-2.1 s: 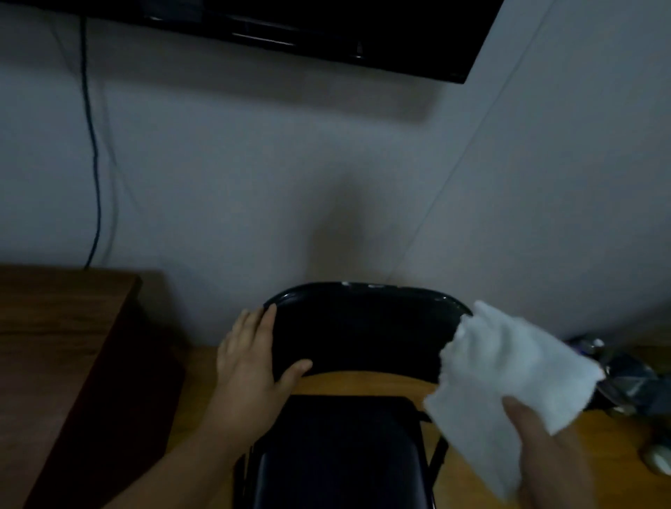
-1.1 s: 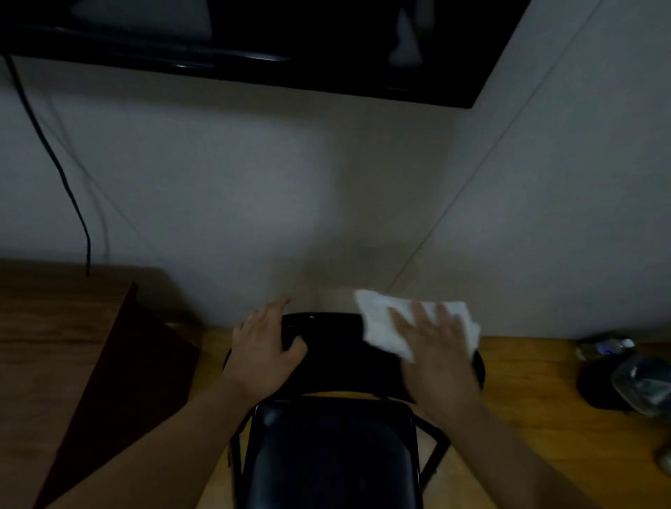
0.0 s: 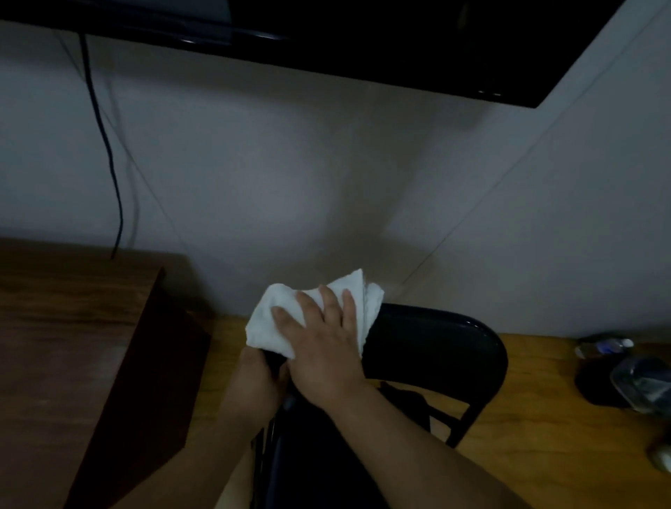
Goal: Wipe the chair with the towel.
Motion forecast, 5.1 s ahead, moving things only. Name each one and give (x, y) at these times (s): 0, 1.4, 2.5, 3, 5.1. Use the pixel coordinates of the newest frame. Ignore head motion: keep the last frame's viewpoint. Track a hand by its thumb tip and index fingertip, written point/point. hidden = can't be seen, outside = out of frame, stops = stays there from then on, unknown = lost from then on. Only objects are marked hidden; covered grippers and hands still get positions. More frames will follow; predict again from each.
white folded towel: (315, 315) (559, 431) (280, 339) (423, 307) (501, 385)
left hand: (284, 365)/(281, 350) (525, 489)/(530, 436) (217, 327)/(215, 297) (295, 306)/(303, 286) (346, 290)/(346, 290)
right hand: (287, 351)/(274, 302) (565, 425)/(523, 412) (251, 382)/(241, 347) (389, 333)/(400, 283) (478, 381)/(479, 382)

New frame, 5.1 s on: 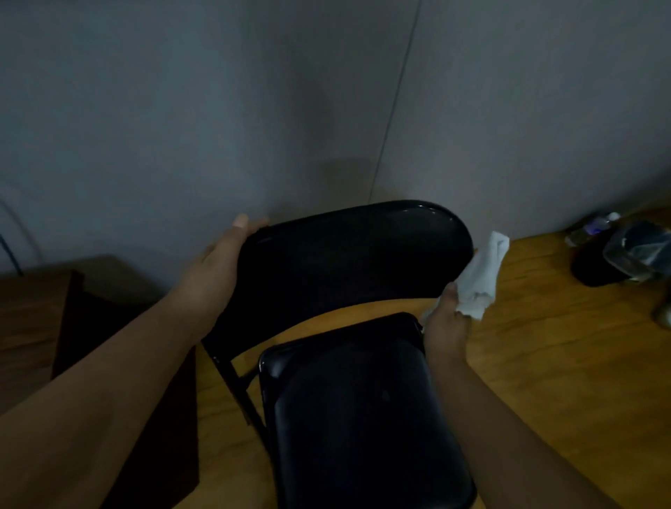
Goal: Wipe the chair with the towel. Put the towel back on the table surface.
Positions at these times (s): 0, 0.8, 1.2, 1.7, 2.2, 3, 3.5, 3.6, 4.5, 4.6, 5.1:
white folded towel: (477, 281) (211, 273) (440, 223) (257, 275) (459, 278) (234, 326) (299, 305) (351, 267) (409, 244) (380, 285) outside
left hand: (243, 214)/(265, 224) (81, 269)/(128, 261) (187, 293)/(197, 269) unknown
right hand: (451, 284)/(455, 287) (210, 320)/(182, 276) (413, 254)/(451, 202) (264, 324)/(238, 277) (437, 313)/(456, 285) (261, 347)/(215, 336) (297, 348)/(278, 312) (337, 309)/(328, 270) (398, 291)/(395, 230) (373, 330)/(365, 267) outside

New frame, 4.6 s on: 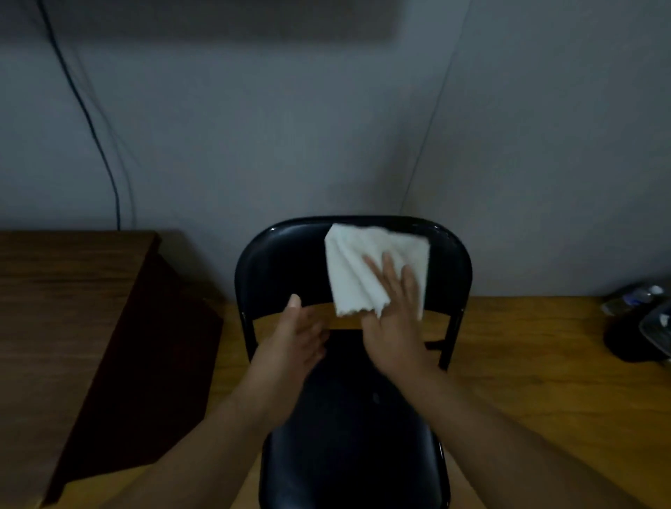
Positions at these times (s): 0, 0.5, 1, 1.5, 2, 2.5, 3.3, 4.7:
white folded towel: (377, 270) outside outside hidden hidden hidden hidden outside
left hand: (296, 295)/(319, 302) outside unknown
right hand: (366, 305)/(367, 253) outside/(235, 497) outside unknown

